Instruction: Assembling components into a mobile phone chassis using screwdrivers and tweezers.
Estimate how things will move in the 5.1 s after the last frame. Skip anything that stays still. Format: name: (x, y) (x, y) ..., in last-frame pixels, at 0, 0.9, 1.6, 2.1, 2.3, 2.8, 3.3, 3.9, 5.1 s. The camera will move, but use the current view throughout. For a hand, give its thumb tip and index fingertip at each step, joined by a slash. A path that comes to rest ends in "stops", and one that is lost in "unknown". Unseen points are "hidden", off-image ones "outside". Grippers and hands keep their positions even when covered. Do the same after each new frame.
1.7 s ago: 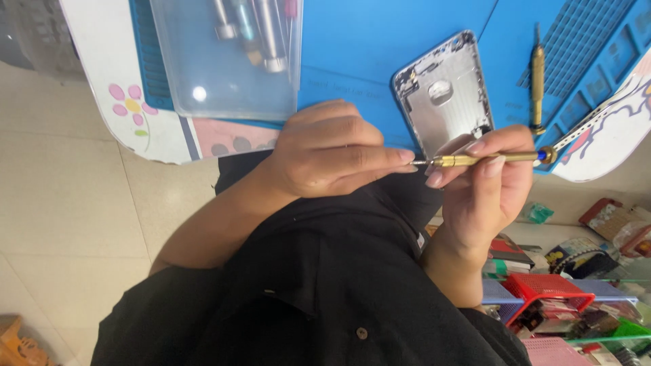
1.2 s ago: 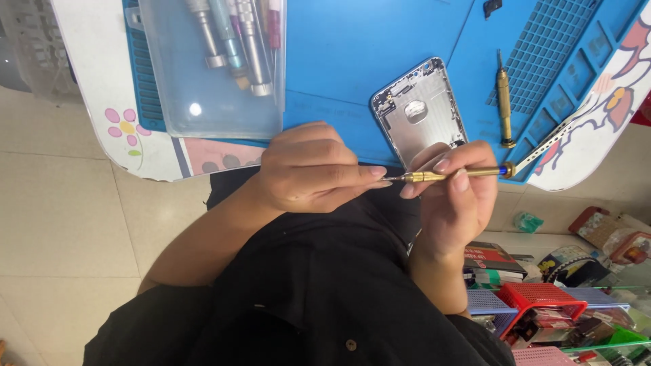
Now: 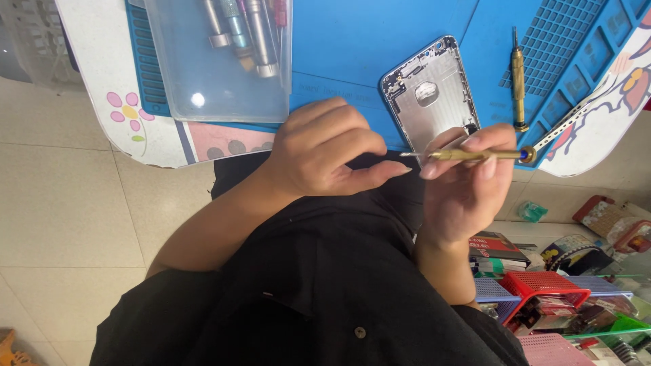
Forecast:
gold screwdriver with blue band: (476, 156) (483, 94) (473, 103) (468, 106) (459, 109) (460, 118) (473, 107) (488, 116) (484, 101)
left hand: (407, 171)/(377, 146) (393, 146)/(397, 125) (391, 142)/(386, 131) (390, 140)/(382, 133) (389, 140)/(385, 131) (393, 140)/(388, 128) (394, 140)/(391, 125) (394, 130)/(388, 112) (402, 115)/(393, 104)
right hand: (489, 154)/(470, 151) (456, 90)/(459, 88) (439, 97)/(451, 86) (428, 95)/(445, 90) (418, 96)/(443, 95) (424, 106)/(437, 108) (439, 102)/(457, 96) (473, 117)/(477, 114) (461, 98)/(463, 97)

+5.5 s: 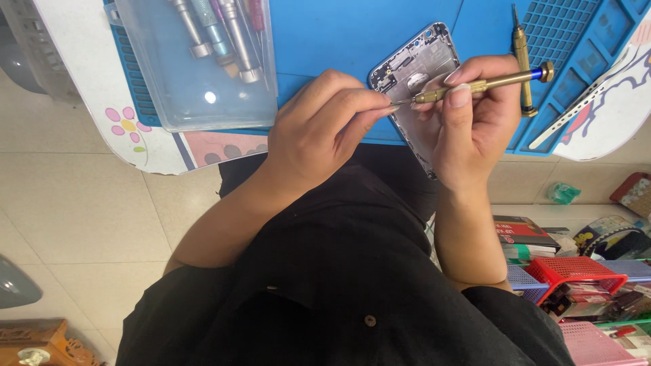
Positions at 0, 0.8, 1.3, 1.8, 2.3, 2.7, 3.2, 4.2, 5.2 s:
gold screwdriver with blue band: (480, 85) (478, 87) (477, 87) (490, 92) (467, 92) (468, 93) (462, 96) (459, 95) (453, 95)
left hand: (391, 108)/(380, 98) (389, 112)/(381, 104) (391, 114)/(383, 99) (380, 105)/(385, 78) (378, 106)/(382, 64) (375, 109)/(382, 66) (379, 105)/(382, 67) (378, 104)/(384, 67) (374, 106)/(381, 65)
right hand: (455, 85)/(459, 83) (455, 90)/(457, 87) (454, 91)/(457, 85) (469, 93)/(476, 84) (435, 91)/(449, 79) (434, 93)/(446, 81) (428, 92)/(441, 83) (425, 88)/(438, 78) (410, 86)/(426, 90)

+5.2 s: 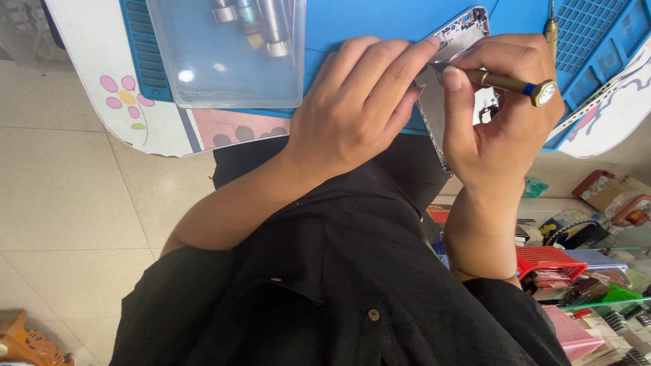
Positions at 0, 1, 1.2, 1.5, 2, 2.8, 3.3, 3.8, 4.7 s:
gold screwdriver with blue band: (495, 80) (516, 83) (517, 84) (517, 84) (518, 84) (519, 83) (518, 83) (516, 83) (526, 78)
left hand: (404, 88)/(428, 40) (432, 91)/(427, 68) (431, 88)/(427, 72) (429, 91)/(418, 80) (428, 95)/(415, 83) (429, 97)/(418, 82) (429, 97)/(418, 83) (429, 97)/(419, 82) (406, 91)/(425, 45)
right hand: (448, 68)/(466, 73) (502, 74)/(498, 74) (500, 75)/(494, 77) (501, 79)/(496, 79) (504, 78)/(497, 79) (502, 77)/(495, 76) (500, 79)/(494, 77) (496, 79)/(492, 78) (506, 77)/(509, 75)

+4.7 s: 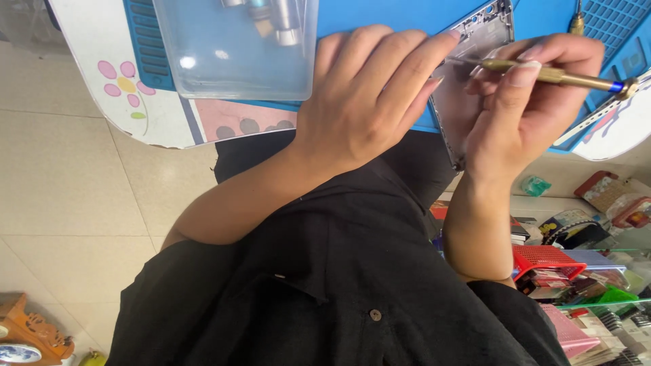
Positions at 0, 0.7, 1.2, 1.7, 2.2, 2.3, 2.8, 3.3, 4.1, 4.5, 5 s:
gold screwdriver with blue band: (549, 74) (546, 72) (535, 72) (537, 74) (531, 78) (531, 78) (533, 79) (525, 84) (507, 95) (491, 101) (483, 103)
right hand: (528, 71)/(530, 70) (514, 74)/(504, 62) (500, 83)/(498, 54) (495, 78)/(497, 55) (490, 77)/(494, 54) (490, 76)/(493, 55) (496, 78)/(497, 56) (486, 76)/(490, 59) (459, 75)/(481, 60) (454, 85)/(531, 77) (472, 93)/(500, 108)

